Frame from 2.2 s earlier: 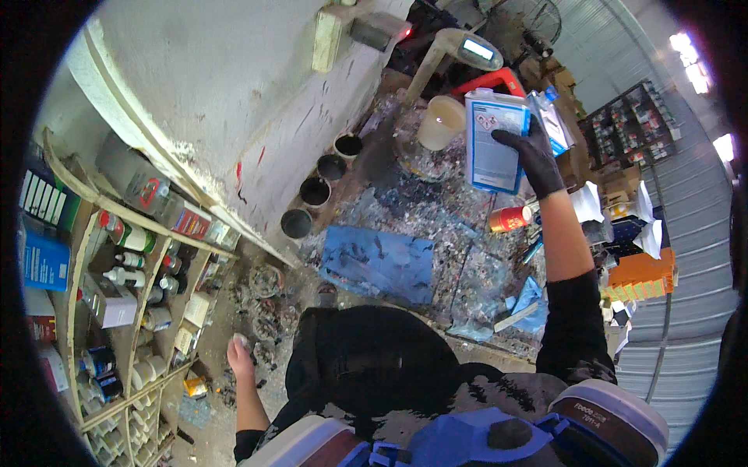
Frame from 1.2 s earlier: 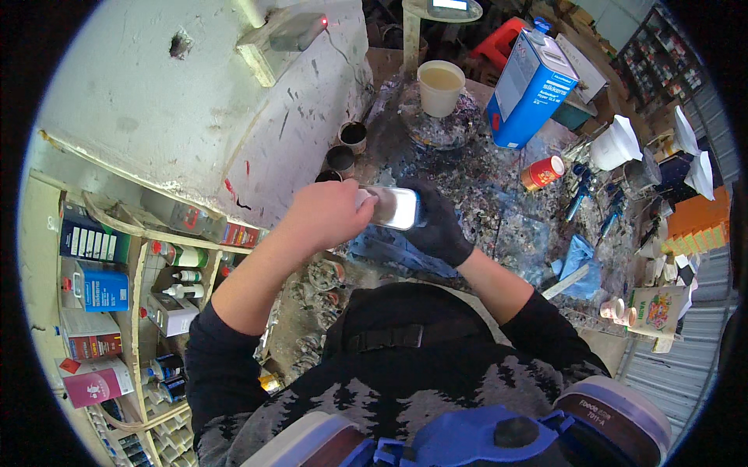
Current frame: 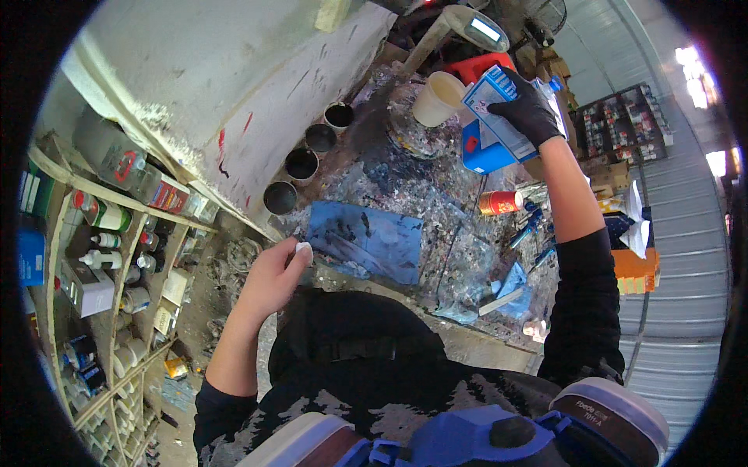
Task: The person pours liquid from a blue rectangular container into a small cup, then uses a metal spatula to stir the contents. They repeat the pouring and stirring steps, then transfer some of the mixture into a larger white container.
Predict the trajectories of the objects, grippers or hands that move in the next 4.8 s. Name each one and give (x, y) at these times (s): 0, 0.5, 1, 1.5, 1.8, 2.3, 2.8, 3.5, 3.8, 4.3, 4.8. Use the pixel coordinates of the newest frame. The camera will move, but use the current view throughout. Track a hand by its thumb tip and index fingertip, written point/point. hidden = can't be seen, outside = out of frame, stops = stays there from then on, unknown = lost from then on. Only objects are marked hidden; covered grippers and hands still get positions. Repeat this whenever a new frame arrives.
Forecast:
small blue rectangular metal can: (503, 114) (497, 101) (508, 111) (485, 209) (562, 276) (514, 248) (411, 173) (486, 251) stops
white screw cap: (304, 249) (282, 257) (293, 246) (408, 196) (442, 236) (421, 204) (345, 140) stops
translucent plastic mixing cup: (438, 99) (438, 99) (438, 99) (438, 99) (438, 99) (438, 99) (438, 99) (424, 86) (409, 79) (434, 125) (424, 227)
left hand: (308, 251)/(300, 260) (297, 260)/(288, 269) (304, 251)/(294, 261) (380, 198)/(357, 197) (397, 230)/(363, 228) (376, 205)/(366, 171) (449, 231)/(449, 219) (437, 103)/(420, 69) (425, 93)/(393, 63) (443, 139)/(429, 104) (420, 245)/(405, 203)
right hand: (490, 108)/(503, 71) (489, 99)/(488, 58) (506, 100)/(518, 71) (428, 228)/(460, 177) (425, 258)/(448, 210) (375, 231)/(410, 189) (325, 191)/(344, 161) (458, 352)/(469, 343) (457, 367)/(464, 360) (482, 320)/(489, 309) (476, 309)/(472, 300)

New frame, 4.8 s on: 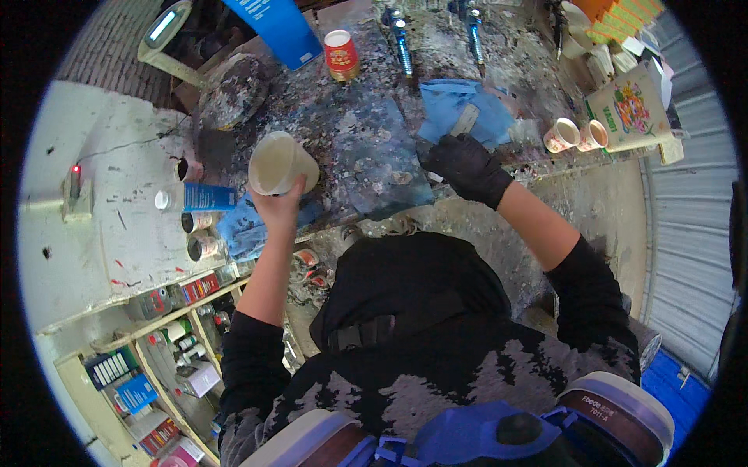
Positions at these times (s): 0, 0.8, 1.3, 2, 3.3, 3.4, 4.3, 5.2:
flat metal stirring spatula: (457, 134) (401, 122) (297, 161) (299, 232) (301, 214) (296, 216) (270, 159) (296, 146)
left hand: (304, 175)/(262, 163) (321, 179)/(275, 169) (327, 179)/(279, 165) (291, 221)/(304, 219) (255, 237)/(271, 235) (249, 239)/(268, 237) (345, 365)/(338, 335) (309, 358)/(305, 353)
right hand: (444, 172)/(432, 166) (452, 107)/(445, 108) (341, 155)/(316, 155) (364, 245)/(341, 229) (347, 192)/(340, 188) (342, 194)/(335, 188) (281, 149)/(271, 147) (295, 144)/(293, 139)

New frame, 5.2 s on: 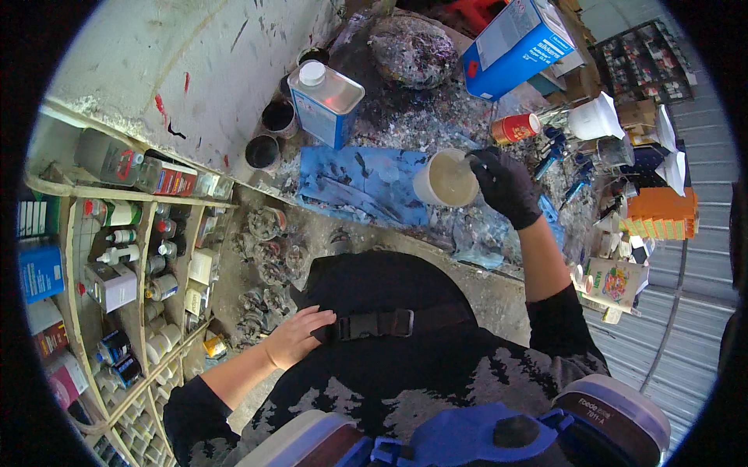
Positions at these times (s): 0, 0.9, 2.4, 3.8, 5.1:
flat metal stirring spatula: (463, 165) (458, 175) (462, 173) (459, 174) (445, 156)
left hand: (319, 347)/(320, 340) (295, 324)/(297, 317) (303, 336)/(307, 321) (281, 348)/(283, 355) (291, 316)/(288, 316)
right hand: (472, 167)/(471, 161) (461, 174)/(460, 165) (472, 172)/(471, 163) (456, 175)/(453, 167) (453, 162)/(451, 150)

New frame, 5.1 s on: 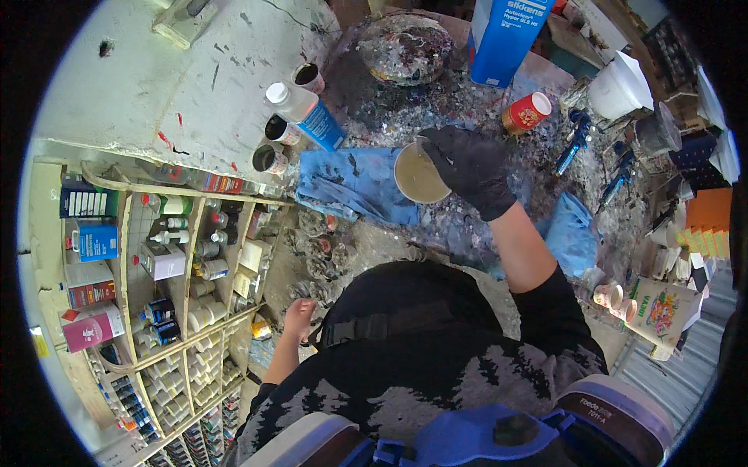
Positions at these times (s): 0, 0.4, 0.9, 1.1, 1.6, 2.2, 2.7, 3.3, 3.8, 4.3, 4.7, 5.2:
flat metal stirring spatula: (421, 149) (424, 167) (432, 168) (423, 152) (418, 151) (434, 157) (426, 155) (436, 159) (430, 151) (418, 157) (429, 175) (433, 171)
left hand: (314, 305)/(313, 306) (314, 330)/(312, 327) (324, 310)/(325, 310) (322, 317)/(321, 317) (319, 320)/(315, 321) (328, 315)/(325, 313) (325, 309)/(327, 310) (323, 319)/(321, 318) (321, 308)/(316, 312) (313, 305)/(309, 309) (324, 317)/(323, 312) (323, 316)/(321, 313)
right hand: (431, 156)/(427, 143) (421, 169)/(415, 157) (430, 167)/(427, 159) (434, 152)/(431, 142) (433, 151)/(426, 141) (442, 151)/(438, 139) (435, 155)/(431, 143) (445, 155)/(438, 143) (443, 153)/(438, 142) (428, 153)/(424, 143) (428, 176)/(422, 166) (430, 173)/(426, 162)

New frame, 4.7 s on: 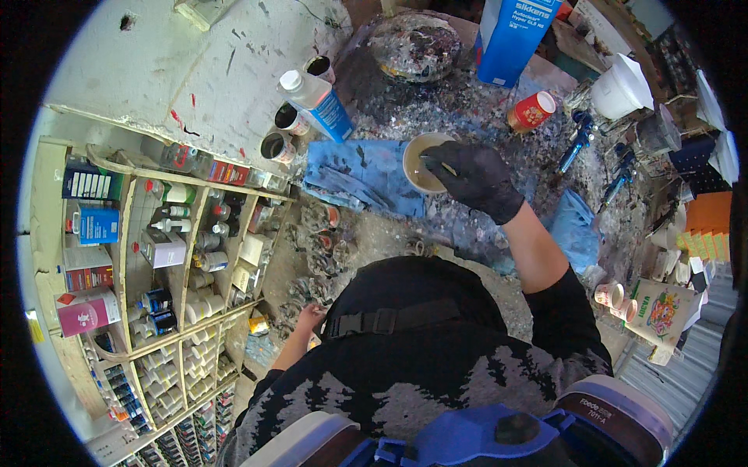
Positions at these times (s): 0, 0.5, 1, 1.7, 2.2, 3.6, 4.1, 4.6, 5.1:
flat metal stirring spatula: (437, 166) (441, 162) (441, 163) (430, 160) (440, 170) (439, 147) (431, 146) (424, 147) (436, 155)
right hand: (436, 167)/(430, 157) (438, 164)/(434, 153) (441, 164)/(436, 155) (432, 164)/(426, 153) (436, 170)/(430, 160) (445, 144)/(441, 131) (446, 146)/(440, 137) (437, 153)/(431, 142) (436, 157)/(430, 145)

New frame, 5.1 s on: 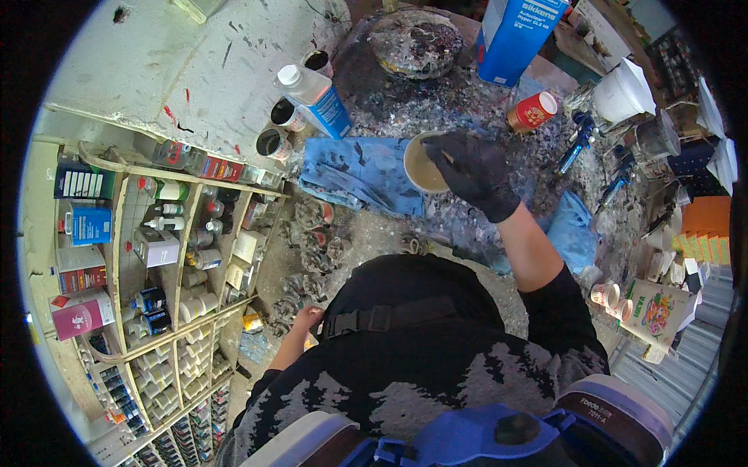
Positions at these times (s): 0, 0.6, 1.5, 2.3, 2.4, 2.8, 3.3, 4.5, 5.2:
flat metal stirring spatula: (437, 154) (426, 149) (444, 162) (429, 144) (441, 147) (434, 145) (422, 154) (437, 143) (446, 156)
right hand: (437, 156)/(432, 144) (437, 152)/(433, 141) (443, 162)/(439, 152) (438, 144)/(433, 132) (448, 141)/(443, 129) (437, 145)/(433, 133) (430, 160)/(425, 147) (445, 140)/(442, 131) (455, 149)/(449, 138)

